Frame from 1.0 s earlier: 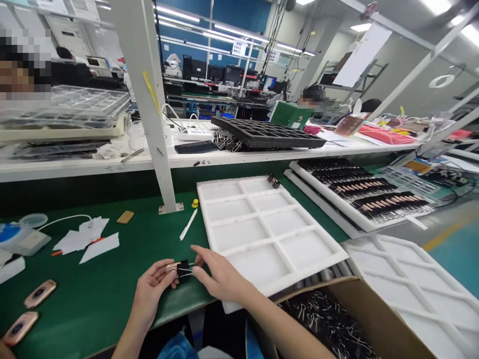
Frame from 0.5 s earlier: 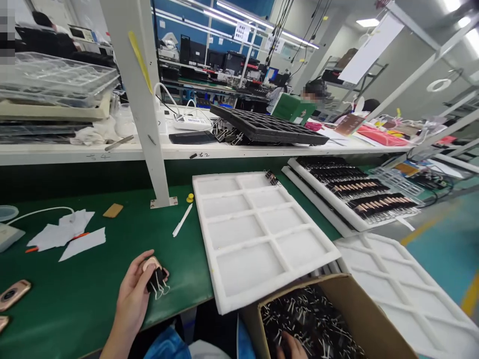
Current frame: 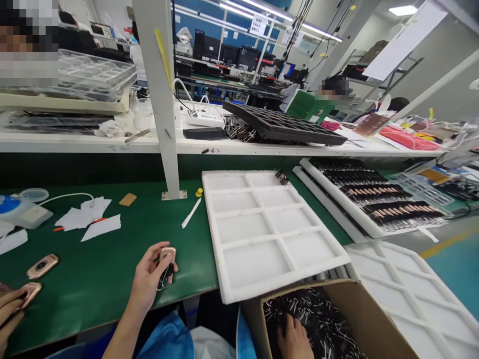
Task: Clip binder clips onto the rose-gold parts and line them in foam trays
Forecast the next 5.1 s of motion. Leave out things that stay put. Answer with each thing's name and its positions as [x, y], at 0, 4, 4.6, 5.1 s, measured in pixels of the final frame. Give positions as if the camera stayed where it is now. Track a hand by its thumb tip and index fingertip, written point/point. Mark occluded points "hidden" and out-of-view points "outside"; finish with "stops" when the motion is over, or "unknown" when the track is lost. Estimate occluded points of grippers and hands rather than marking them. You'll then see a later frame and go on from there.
rose-gold watch case: [168, 255] [171, 258] [175, 258] [187, 263]
black binder clip: hidden [359, 297] [202, 251] [197, 255]
left hand: [171, 254]/[168, 244] [175, 257]/[173, 249] [176, 257]/[176, 250] [187, 262]/[188, 253]
right hand: [284, 326]/[284, 319] [364, 296]/[375, 307] [208, 239]/[205, 241] [208, 245]/[207, 232]

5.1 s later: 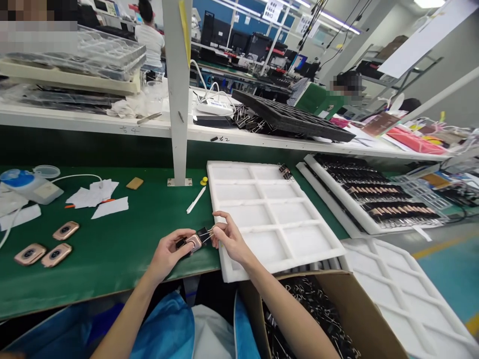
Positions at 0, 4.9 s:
rose-gold watch case: [66, 230] [180, 234]
left hand: [194, 241]/[195, 233] [180, 235]/[176, 228]
right hand: [214, 226]/[213, 216] [394, 326]/[357, 292]

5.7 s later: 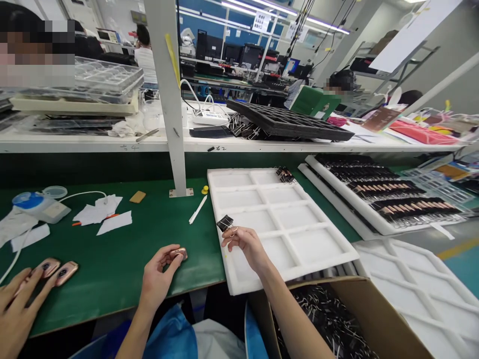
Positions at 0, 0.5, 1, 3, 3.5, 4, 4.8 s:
rose-gold watch case: [180, 254] [181, 248] [191, 247] [173, 250] [177, 249] [179, 250] [183, 250]
black binder clip: [225, 223] [209, 235] [207, 241] [172, 266] [175, 263] stops
black binder clip: hidden hidden hidden hidden hidden [348, 320] [357, 316]
left hand: [181, 254]/[178, 247] [183, 248]/[179, 241] [192, 246]/[190, 238] [180, 247]/[177, 241] [180, 248]/[177, 241] [183, 249]/[179, 240] [186, 251]/[182, 241]
right hand: [233, 229]/[226, 237] [215, 232]/[215, 233] [216, 237]/[213, 225] unknown

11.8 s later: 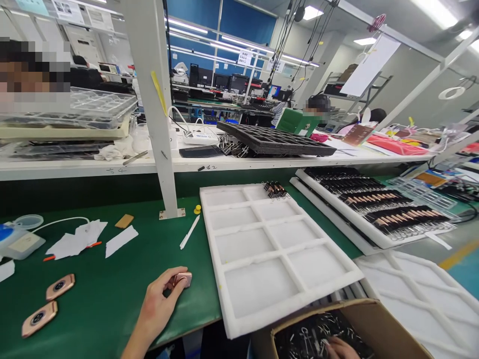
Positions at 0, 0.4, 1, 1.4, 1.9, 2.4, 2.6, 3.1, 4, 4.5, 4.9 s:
rose-gold watch case: [183, 279] [184, 278] [192, 299] [193, 296] [186, 292] [190, 284] [188, 284] [188, 283] [181, 265] [180, 267] [160, 266]
black binder clip: hidden outside [215, 269] [194, 267] [192, 261] [189, 266] [186, 265] [188, 265] [195, 260] [193, 264] [166, 274]
left hand: [187, 277]/[188, 271] [186, 277]/[184, 266] [193, 296]/[194, 286] [193, 292]/[191, 282] [183, 289]/[186, 278] [191, 283]/[189, 274] [190, 282]/[188, 274] [189, 280]/[186, 271] [183, 262]/[180, 254] [185, 262]/[181, 254] [163, 256]/[162, 245]

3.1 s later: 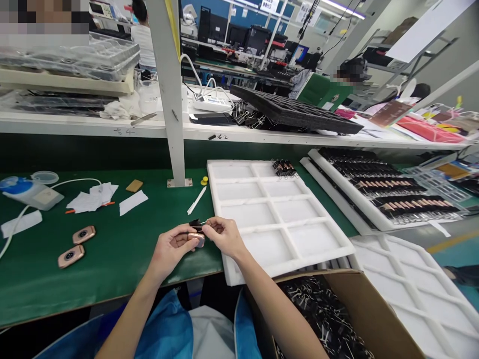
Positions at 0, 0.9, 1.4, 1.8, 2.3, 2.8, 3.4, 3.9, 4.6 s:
rose-gold watch case: [197, 240] [190, 226] [189, 227] [170, 225] [175, 235] [187, 242] [191, 234] [194, 245] [195, 242]
black binder clip: [196, 226] [202, 223] [200, 226] [176, 232] [168, 243] [175, 246] [175, 240] [178, 244] [181, 241]
black binder clip: hidden hidden hidden hidden hidden [324, 307] [218, 226] [206, 240] [205, 240]
left hand: [198, 238]/[194, 231] [192, 223]/[188, 217] [194, 223]/[189, 217] [173, 218]/[171, 209] [186, 234]/[179, 225] [193, 243]/[187, 229] [193, 235]/[190, 225] [197, 247]/[200, 234] [201, 243]/[203, 232]
right hand: [203, 225]/[205, 229] [214, 219]/[209, 225] [209, 221]/[206, 226] [318, 291]/[310, 294] [280, 301]/[278, 299] [330, 310]/[326, 319] [227, 227]/[222, 230] [217, 236]/[207, 235] [212, 236]/[203, 229]

